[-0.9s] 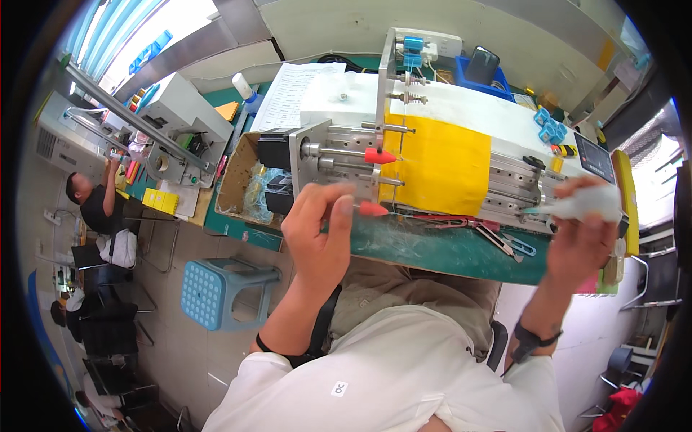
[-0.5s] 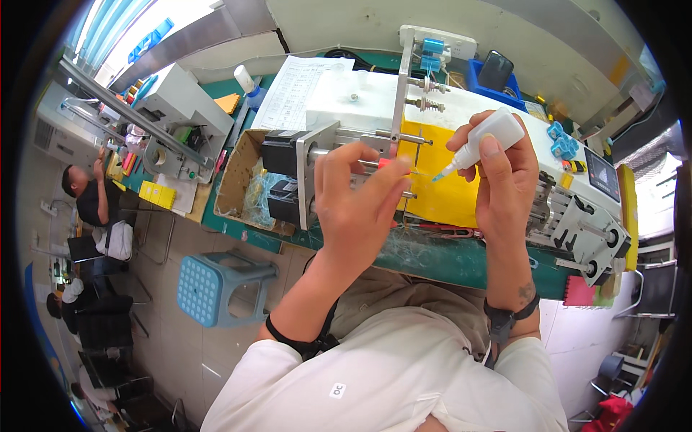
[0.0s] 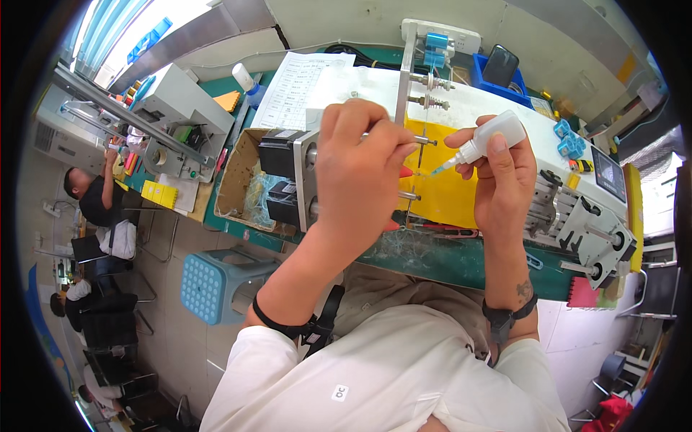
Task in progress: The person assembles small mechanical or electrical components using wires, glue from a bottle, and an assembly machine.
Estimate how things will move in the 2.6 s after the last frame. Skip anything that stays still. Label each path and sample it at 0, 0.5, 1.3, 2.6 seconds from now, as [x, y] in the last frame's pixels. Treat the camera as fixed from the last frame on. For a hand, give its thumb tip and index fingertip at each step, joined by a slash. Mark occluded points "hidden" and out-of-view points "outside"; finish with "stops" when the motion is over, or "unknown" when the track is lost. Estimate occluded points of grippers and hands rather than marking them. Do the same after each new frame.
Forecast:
white plastic glue bottle with green nozzle: [490, 138] [492, 138] [490, 141] [471, 200]
left hand: [403, 152]/[400, 145] [385, 139]/[382, 134] [421, 221]/[416, 216] [383, 235]/[387, 238]
right hand: [499, 132]/[482, 120] [501, 134]/[484, 119] [501, 137]/[483, 126] [474, 201]/[467, 188]

